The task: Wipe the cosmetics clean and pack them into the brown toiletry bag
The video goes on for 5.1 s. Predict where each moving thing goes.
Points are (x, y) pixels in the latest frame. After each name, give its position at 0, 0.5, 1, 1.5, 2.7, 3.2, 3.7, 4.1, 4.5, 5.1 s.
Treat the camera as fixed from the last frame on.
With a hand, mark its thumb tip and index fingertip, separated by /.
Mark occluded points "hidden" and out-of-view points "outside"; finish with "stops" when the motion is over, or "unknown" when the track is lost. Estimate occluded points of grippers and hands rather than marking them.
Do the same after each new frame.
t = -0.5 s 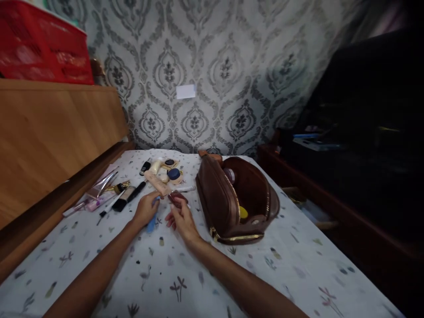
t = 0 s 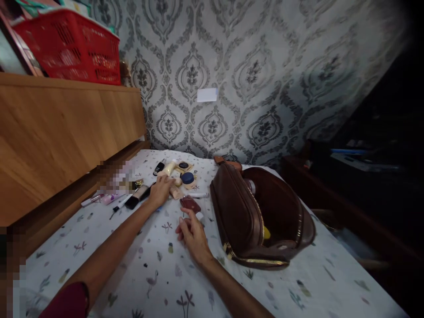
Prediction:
blue wiping cloth: (162, 211) (162, 201) hidden hidden (162, 235) (176, 216) (163, 214) (164, 218) stops
square gold glitter compact: (185, 166) (185, 166) (188, 166) (187, 165) (176, 215) (182, 225) (176, 216) (175, 217) (180, 216) (178, 222)
left hand: (168, 187)/(175, 179) (168, 181)/(171, 181) (181, 172)/(191, 163) (181, 169)/(188, 161) (155, 240)/(162, 230) (170, 219)/(180, 212) (161, 212)/(165, 215) (160, 218)/(163, 222) (162, 216)/(170, 213) (166, 216)/(173, 211)
right hand: (180, 217)/(178, 211) (179, 218)/(175, 217) (181, 218)/(175, 219) (181, 218)/(175, 221) (177, 225)/(178, 216) (176, 227)/(176, 220) (177, 226)/(177, 218) (176, 227)/(178, 219) (176, 223)/(181, 218) (166, 242)/(180, 203)

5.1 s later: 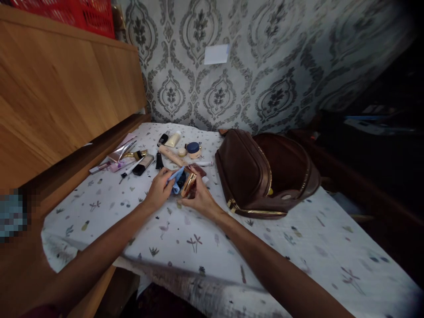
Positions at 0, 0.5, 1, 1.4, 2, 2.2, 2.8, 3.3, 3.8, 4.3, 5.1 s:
blue wiping cloth: (176, 179) (177, 178) (182, 180) (174, 194) (179, 190) (185, 190) (177, 188) (175, 190) (173, 181) (180, 176) (176, 183)
square gold glitter compact: (187, 183) (187, 183) (182, 191) (184, 185) (193, 180) (193, 178) (194, 177) (187, 180) (188, 177) (188, 176) (185, 181)
left hand: (175, 178)/(181, 174) (177, 175)/(180, 170) (173, 181)/(185, 182) (171, 187)/(178, 195) (177, 183)/(190, 180) (177, 187)/(193, 183) (172, 184)/(182, 186) (170, 179)/(177, 180) (170, 173)/(175, 170) (177, 180)/(182, 173) (174, 176)/(178, 174)
right hand: (176, 199)/(188, 167) (178, 197)/(185, 173) (175, 200)/(179, 179) (178, 197)/(184, 170) (196, 173)/(187, 168) (196, 172)/(187, 170) (208, 166)/(198, 167) (192, 175)/(184, 177) (198, 169)/(185, 174) (193, 173)/(183, 176) (188, 176)/(179, 176)

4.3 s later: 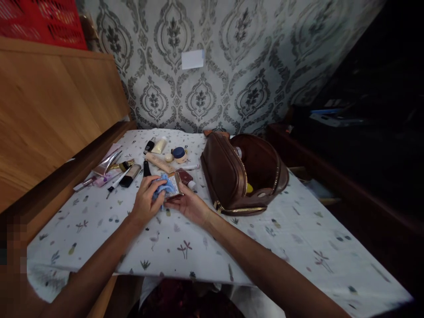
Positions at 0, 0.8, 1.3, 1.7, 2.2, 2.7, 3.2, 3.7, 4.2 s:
blue wiping cloth: (165, 185) (161, 194) (174, 200) (159, 194) (158, 194) (168, 201) (171, 201) (159, 197) (163, 199)
left hand: (162, 190)/(167, 182) (158, 187)/(162, 185) (169, 198)/(176, 200) (156, 186)/(161, 185) (156, 186)/(161, 184) (167, 196)/(172, 196) (167, 194)/(173, 194) (157, 187)/(161, 186) (161, 190)/(165, 188)
right hand: (177, 182)/(169, 185) (172, 186)/(165, 185) (174, 185)/(171, 188) (172, 187)/(167, 184) (181, 179)/(174, 181) (183, 177)/(177, 181) (183, 176)/(179, 176) (175, 183)/(172, 183) (169, 194)/(168, 182)

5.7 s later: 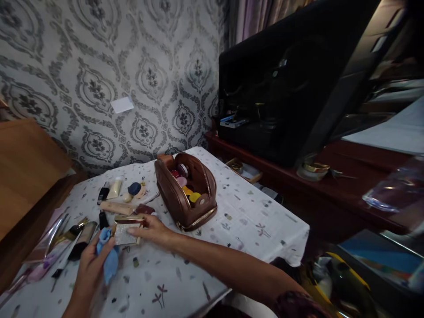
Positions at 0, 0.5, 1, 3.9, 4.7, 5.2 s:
blue wiping cloth: (108, 254) (113, 215) hidden (161, 185) (162, 189) (161, 189)
square gold glitter compact: (128, 230) (130, 213) (139, 223) (168, 165) (180, 167) (182, 169)
left hand: (116, 234)/(114, 228) (120, 206)/(120, 206) unknown
right hand: (127, 233)/(127, 226) (132, 217)/(142, 216) (138, 228)/(143, 226) (173, 164)/(175, 165) (187, 177)/(186, 173) (189, 186)/(186, 178)

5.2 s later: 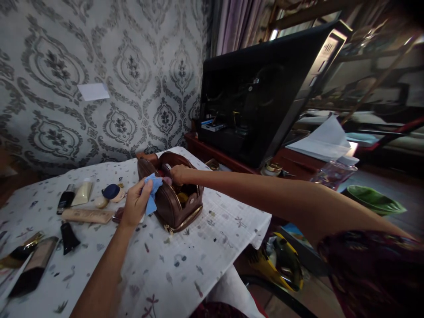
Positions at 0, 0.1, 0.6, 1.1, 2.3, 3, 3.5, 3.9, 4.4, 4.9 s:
blue wiping cloth: (152, 191) (152, 191) (152, 192) (152, 191) (152, 192) (117, 214) (107, 219) (101, 221) (112, 224) (114, 230)
square gold glitter compact: (168, 169) (168, 169) (167, 169) (168, 169) hidden (174, 175) stops
left hand: (152, 181)/(159, 187) (152, 181)/(159, 184) (154, 181)/(161, 183) (153, 181)/(161, 182) (153, 180)/(159, 183) (117, 204)/(116, 211) (103, 210)/(104, 220) (95, 215)/(98, 212) (104, 217)/(109, 207) (107, 218)/(116, 211)
right hand: (176, 186)/(172, 178) (178, 187)/(173, 178) (176, 185)/(175, 173) (176, 186)/(174, 179) (163, 174)/(166, 177) (123, 245)/(138, 249) (127, 240)/(145, 242) (128, 240)/(144, 242) (135, 229)/(129, 221) (139, 232)/(128, 223)

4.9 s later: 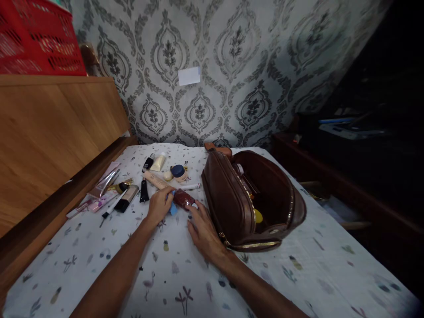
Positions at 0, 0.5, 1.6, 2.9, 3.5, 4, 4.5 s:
blue wiping cloth: (172, 206) (173, 207) (181, 208) (170, 201) (171, 203) (170, 203) (173, 205)
dark red tube with white cap: (184, 200) (187, 201) (191, 204) (182, 204) (181, 204) (180, 203) (183, 206)
left hand: (170, 193)/(177, 190) (172, 194)/(176, 193) (180, 195)/(182, 190) (169, 188)/(172, 190) (169, 189)/(173, 190) (169, 190)/(173, 189) (174, 193)/(178, 190)
right hand: (192, 221)/(185, 207) (193, 223)/(186, 210) (192, 223)/(185, 217) (191, 225)/(183, 218) (191, 224)/(183, 218) (189, 223)/(183, 216) (194, 221)/(187, 208)

